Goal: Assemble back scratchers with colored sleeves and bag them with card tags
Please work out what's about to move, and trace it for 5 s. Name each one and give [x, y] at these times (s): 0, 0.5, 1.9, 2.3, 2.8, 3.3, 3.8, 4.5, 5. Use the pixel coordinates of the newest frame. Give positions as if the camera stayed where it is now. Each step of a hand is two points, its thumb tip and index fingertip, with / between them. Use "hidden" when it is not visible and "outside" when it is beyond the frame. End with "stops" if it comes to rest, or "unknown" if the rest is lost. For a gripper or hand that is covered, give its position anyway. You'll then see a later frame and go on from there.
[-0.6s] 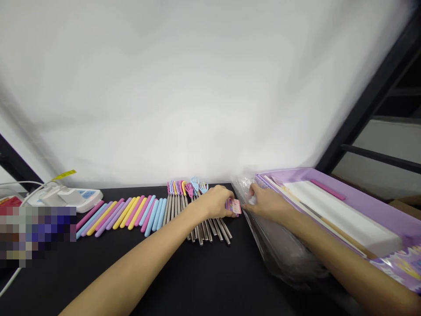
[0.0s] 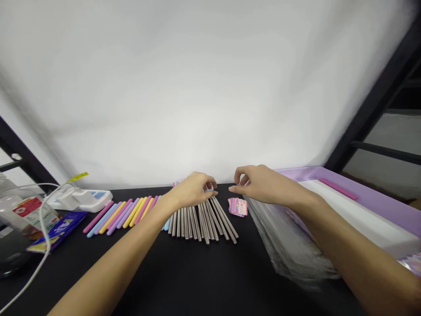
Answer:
light blue handle sleeve: [159, 218] [159, 218] [156, 222] [154, 230] [145, 248] [139, 255] [177, 218] [181, 201] [175, 203]
telescopic back scratcher with blue claw: hidden hidden [221, 211] [219, 209] [218, 211] [218, 209] [209, 186] [205, 162] [208, 160]
left hand: [217, 193]/[217, 190] [177, 196]/[176, 198] [157, 211]/[161, 210] [155, 220]/[157, 217] [151, 232]/[150, 229] [151, 240]/[154, 225] [176, 202]/[180, 200] [194, 199]/[200, 201] [189, 194]/[193, 204]
right hand: [233, 189]/[237, 186] [207, 184]/[197, 179] [218, 200]/[215, 194] [215, 198]/[212, 194] [215, 199]/[211, 194] [215, 198]/[211, 192] [202, 180]/[203, 172] [201, 153]/[207, 156] [202, 151]/[210, 154]

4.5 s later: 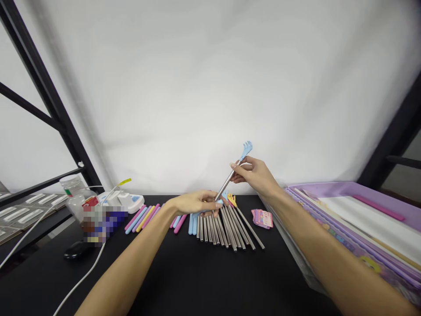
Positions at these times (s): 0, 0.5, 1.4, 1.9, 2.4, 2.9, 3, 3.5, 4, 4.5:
light blue handle sleeve: [212, 205] [207, 207] [203, 208] [204, 203] [204, 199] [201, 199] [201, 199] [199, 199] [180, 195] [161, 198]
telescopic back scratcher with blue claw: [233, 172] [236, 170] [244, 169] [232, 177] [236, 199] [223, 201] [222, 202] [225, 199] [222, 197] [221, 192]
left hand: [226, 204]/[229, 207] [221, 200]/[223, 210] [223, 191]/[224, 204] [219, 190]/[218, 198] [216, 203]/[214, 203] [216, 205]/[209, 213] [217, 206]/[212, 212] [209, 204]/[207, 201] [212, 203]/[209, 199] [221, 185]/[212, 202]
right hand: [229, 164]/[234, 166] [230, 162]/[237, 165] [241, 165]/[243, 165] [239, 164]/[235, 171] [241, 203]/[248, 212] [226, 202]/[240, 210] [225, 203]/[237, 211] [231, 201]/[233, 204] [226, 201]/[237, 205] [220, 193]/[234, 200]

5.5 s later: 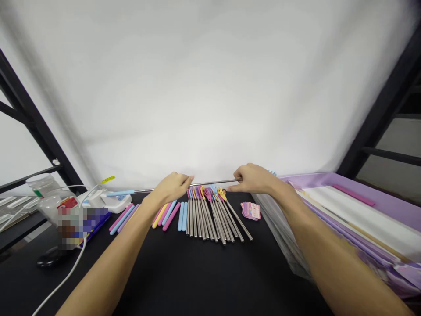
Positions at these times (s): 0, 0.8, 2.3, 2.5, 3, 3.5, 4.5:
light blue handle sleeve: [120, 193] [98, 190] [134, 191] [138, 188] [138, 189] [138, 190] [173, 200]
telescopic back scratcher with blue claw: [207, 183] [203, 181] [211, 185] [209, 185] [210, 184] [209, 187] [210, 195]
left hand: [197, 178]/[189, 193] [196, 174]/[186, 188] [205, 177]/[198, 189] [194, 176]/[187, 190] [189, 177]/[181, 190] [194, 178]/[188, 190] [210, 179]/[207, 186]
right hand: [228, 191]/[246, 185] [236, 184]/[256, 178] [225, 190]/[239, 186] [224, 192]/[235, 189] [238, 185]/[251, 190] [230, 186]/[241, 188] [210, 195]/[217, 197]

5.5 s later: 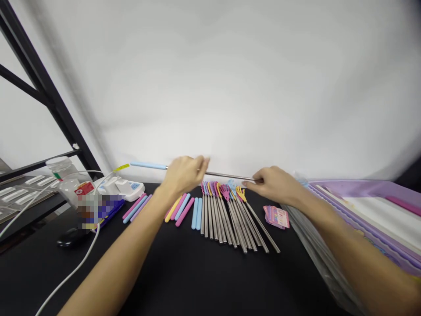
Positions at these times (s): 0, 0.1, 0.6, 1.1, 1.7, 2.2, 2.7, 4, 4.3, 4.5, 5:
light blue handle sleeve: [148, 165] [144, 162] [106, 157] [131, 183] [168, 185] [183, 186] [123, 179] [141, 178] [158, 170] [182, 184] [202, 187]
telescopic back scratcher with blue claw: [230, 176] [230, 175] [229, 174] [232, 183] [230, 187] [234, 190] [226, 179] [225, 187] [241, 181] [242, 188] [244, 192]
left hand: [211, 161]/[201, 171] [210, 160]/[199, 171] [180, 156]/[173, 169] [196, 170]/[183, 184] [199, 173]/[191, 186] [210, 177]/[203, 185] [192, 163]/[182, 177] [207, 173]/[198, 186] [199, 170]/[187, 182] [209, 170]/[199, 182] [209, 177]/[198, 192]
right hand: [242, 182]/[264, 189] [245, 184]/[267, 190] [276, 184]/[300, 192] [265, 188]/[280, 197] [261, 188]/[267, 191] [245, 192]/[258, 195] [254, 183]/[266, 195] [257, 188]/[266, 194] [274, 186]/[283, 194] [265, 188]/[276, 196] [250, 192]/[262, 200]

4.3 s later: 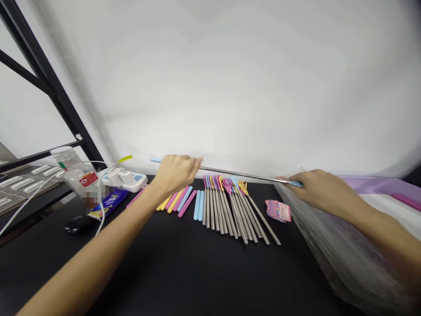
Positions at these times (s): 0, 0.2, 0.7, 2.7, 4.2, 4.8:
light blue handle sleeve: [161, 162] [185, 176] [204, 180] [215, 191] [231, 181] [228, 176]
telescopic back scratcher with blue claw: [243, 175] [244, 182] [246, 186] [250, 196] [247, 159] [254, 163]
clear plastic bag: hidden hidden hidden hidden [241, 225] [212, 205]
left hand: [202, 163]/[189, 175] [213, 163]/[201, 175] [212, 170]/[200, 185] [233, 195]/[229, 192] [248, 195]/[245, 193] [230, 183]/[233, 184]
right hand: [277, 181]/[285, 189] [268, 183]/[278, 191] [253, 186]/[264, 194] unknown

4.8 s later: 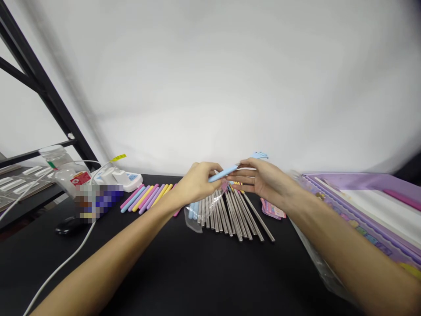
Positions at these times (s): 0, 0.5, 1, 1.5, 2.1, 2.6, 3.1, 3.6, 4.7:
light blue handle sleeve: [223, 174] [251, 177] [256, 193] [277, 191] [266, 182] [256, 186] [234, 177] [219, 171] [237, 214]
telescopic back scratcher with blue claw: [249, 161] [255, 152] [227, 185] [244, 194] [236, 179] [220, 171] [203, 163] [198, 155] [220, 176]
clear plastic bag: [207, 204] [212, 188] [201, 167] [207, 173] [211, 172] [206, 163] [203, 163] [207, 162] [229, 191]
left hand: [225, 181]/[229, 182] [215, 169]/[210, 166] [215, 169]/[213, 172] [212, 163]/[203, 168] [217, 170]/[217, 167] [229, 168]/[228, 167] [226, 168]/[224, 167] [226, 173]/[223, 170] [215, 154]/[199, 135]
right hand: [238, 164]/[236, 164] [250, 151]/[249, 157] [246, 197]/[241, 193] [267, 196]/[258, 194] [259, 186]/[250, 180] [241, 188]/[252, 177] [250, 190]/[257, 182] [261, 213]/[246, 190] [243, 221]/[244, 218]

